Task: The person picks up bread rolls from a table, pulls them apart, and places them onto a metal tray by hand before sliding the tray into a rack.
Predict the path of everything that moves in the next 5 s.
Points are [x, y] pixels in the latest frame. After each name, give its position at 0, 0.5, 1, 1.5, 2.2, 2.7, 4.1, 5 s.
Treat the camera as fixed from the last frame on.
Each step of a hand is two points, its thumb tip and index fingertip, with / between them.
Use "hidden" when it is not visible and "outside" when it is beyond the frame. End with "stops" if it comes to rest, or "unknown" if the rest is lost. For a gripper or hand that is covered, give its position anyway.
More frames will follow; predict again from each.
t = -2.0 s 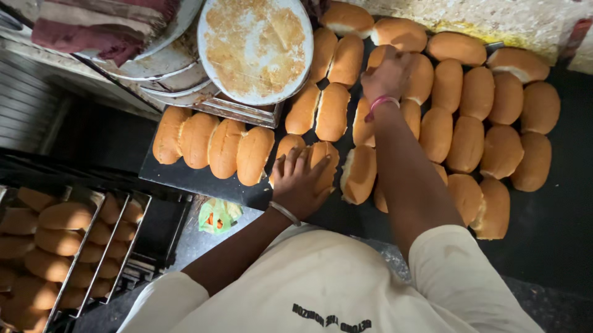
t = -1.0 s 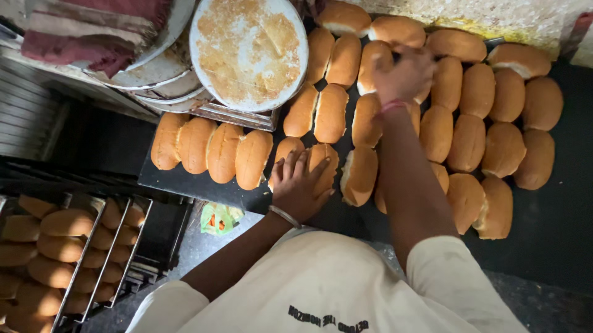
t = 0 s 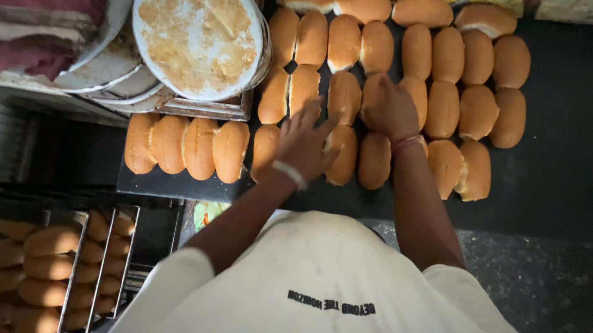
oval bread roll: [417, 52] [417, 52] [417, 52] [417, 52] [417, 52] [420, 48] [426, 32] [426, 32]
oval bread roll: [448, 56] [448, 56] [448, 56] [448, 56] [448, 56] [448, 56] [451, 36] [457, 35]
oval bread roll: [344, 96] [354, 85] [360, 84] stops
oval bread roll: [375, 97] [384, 92] [394, 87] stops
oval bread roll: [414, 100] [414, 100] [414, 100] [432, 93] [437, 86] stops
oval bread roll: [443, 109] [443, 109] [443, 109] [443, 109] [443, 109] [443, 109] [443, 109] [448, 83]
oval bread roll: [341, 155] [341, 155] [352, 147] [353, 156] [362, 136] stops
oval bread roll: [374, 161] [374, 161] [386, 152] [403, 140] stops
oval bread roll: [420, 151] [420, 151] [420, 151] [420, 151] [420, 151] [420, 151] [414, 147] [431, 142]
left hand: [341, 149]/[341, 112] [364, 115]/[367, 80] [366, 163]/[364, 124] [390, 145]/[384, 109] [392, 131]/[394, 90] [396, 130]/[397, 88] [406, 178]/[415, 130] [410, 173]/[417, 135]
right hand: [370, 102]/[382, 78] [366, 98]/[389, 70] [371, 161]/[397, 125] [422, 107]/[450, 81] [430, 68]/[450, 55] [427, 59]/[436, 42] [449, 48]/[458, 37] [432, 106]/[465, 79]

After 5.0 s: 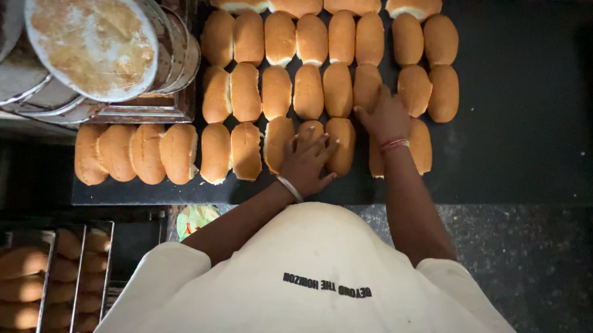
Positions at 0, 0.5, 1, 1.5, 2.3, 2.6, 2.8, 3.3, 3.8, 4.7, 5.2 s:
oval bread roll: [441, 40] [441, 40] [441, 40] [441, 40] [441, 40] [441, 40] [441, 40] [441, 40] [441, 40] [441, 40] [430, 33]
oval bread roll: [414, 91] [414, 91] [414, 91] [414, 91] [396, 89] [392, 89] [394, 90] [405, 89] stops
oval bread roll: [443, 93] [443, 93] [443, 93] [443, 93] [443, 93] [443, 93] [443, 93] [443, 93] [460, 87] [420, 94] [420, 94]
oval bread roll: [377, 155] [380, 148] [372, 149] [358, 151] [367, 140] stops
oval bread roll: [420, 146] [420, 146] [416, 141] [387, 157] [384, 153] [397, 150] stops
left hand: [334, 176]/[337, 140] [330, 178]/[336, 143] [333, 176]/[339, 142] [367, 187]/[371, 150] [378, 186]/[391, 145] [386, 183]/[396, 144] [387, 184]/[396, 145] [400, 177]/[411, 138] [401, 182]/[411, 142] [388, 176]/[399, 134] [389, 173]/[401, 133]
right hand: [355, 110]/[383, 83] [368, 161]/[384, 132] [406, 147]/[422, 137] [387, 152]/[413, 129] [383, 105]/[397, 74] [376, 108]/[399, 69] [379, 104]/[401, 70] [397, 50]/[418, 20] [438, 89]/[454, 71] [438, 58]/[471, 32] [422, 47]/[444, 27]

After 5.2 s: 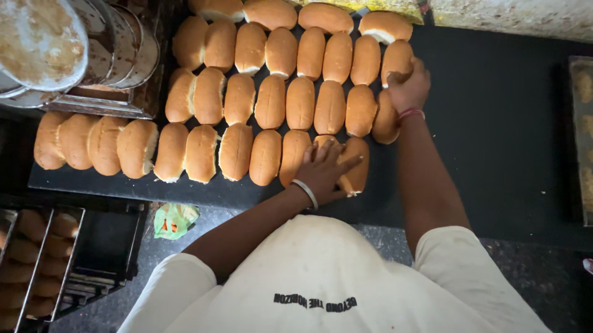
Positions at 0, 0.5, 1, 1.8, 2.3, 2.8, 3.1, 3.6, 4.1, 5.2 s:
oval bread roll: [397, 63] [411, 61] stops
oval bread roll: [386, 117] [394, 116] [424, 127] stops
empty metal tray with crumb marks: [582, 139] [582, 139] [582, 139] outside outside [448, 231] outside outside outside outside
left hand: [348, 195]/[361, 157] [354, 197]/[365, 157] [372, 200]/[383, 160] [437, 211]/[428, 193] [456, 219]/[447, 212] [339, 266]/[330, 226] outside/[179, 322] outside outside [4, 315]/[29, 288]
right hand: [391, 74]/[412, 57] [397, 92]/[416, 77] [464, 209]/[482, 201] outside outside [456, 262]/[422, 233] [382, 225]/[334, 184] [181, 238]/[181, 237] [142, 213]/[140, 211] [96, 182]/[101, 196]

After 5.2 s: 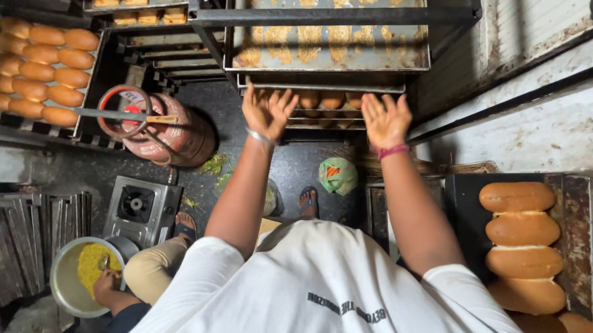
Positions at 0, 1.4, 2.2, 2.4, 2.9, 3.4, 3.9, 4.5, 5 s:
metal tray of bread rolls: [320, 100] [310, 164] [400, 201] [440, 239] outside outside outside outside outside
oval bread roll: hidden [243, 208] [285, 267] [318, 302] outside outside outside outside outside
oval bread roll: hidden [267, 206] [317, 254] [344, 283] outside outside outside outside outside
left hand: [249, 84]/[274, 84] [228, 189]/[236, 196] [262, 231]/[268, 242] [289, 266]/[303, 253] outside outside outside outside outside
right hand: [406, 97]/[379, 95] [350, 231]/[344, 224] outside/[437, 291] outside/[473, 328] outside outside outside outside outside

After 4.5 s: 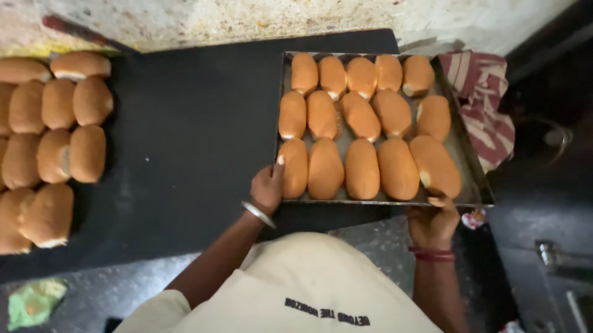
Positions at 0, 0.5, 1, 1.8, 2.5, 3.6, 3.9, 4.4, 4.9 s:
metal tray of bread rolls: [372, 127] [365, 94] [367, 98] [367, 98] [367, 98] [367, 98] hidden hidden hidden
oval bread roll: [293, 168] [310, 157] [317, 147] [306, 162] [128, 201] [95, 242] stops
oval bread roll: [325, 168] [338, 151] [345, 142] [333, 155] [227, 214] [71, 268] outside outside outside
left hand: [281, 160]/[277, 177] [311, 153]/[298, 166] [323, 159]/[299, 136] [311, 185]/[295, 146] [140, 221]/[114, 197] [54, 258]/[52, 250] outside outside outside
right hand: [435, 201]/[429, 183] [435, 150]/[431, 149] [404, 137]/[413, 138] [323, 179]/[320, 146] [232, 221]/[217, 191] [73, 284]/[48, 251] outside outside outside

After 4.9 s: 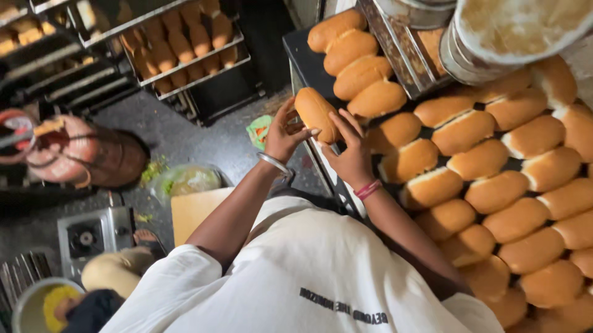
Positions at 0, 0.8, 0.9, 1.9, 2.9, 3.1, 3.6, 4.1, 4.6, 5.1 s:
oval bread roll: [318, 115] [281, 48] [284, 47] [355, 123] [406, 184] [408, 189] [414, 193] [423, 212] [458, 211] [458, 211]
left hand: [313, 130]/[294, 99] [299, 88]/[282, 58] [297, 89]/[280, 56] [339, 132]/[344, 127] [370, 151]/[360, 157] [375, 154]/[364, 160] [370, 159]/[357, 163] [370, 173]/[356, 178] [389, 248]/[381, 246] [461, 305]/[452, 302]
right hand: [323, 142]/[332, 114] [300, 95]/[313, 70] [305, 100]/[321, 77] [341, 175]/[373, 158] [382, 194]/[395, 181] [384, 197]/[399, 186] [383, 200]/[395, 188] [394, 215]/[406, 205] [420, 259]/[438, 256] [481, 331]/[495, 331]

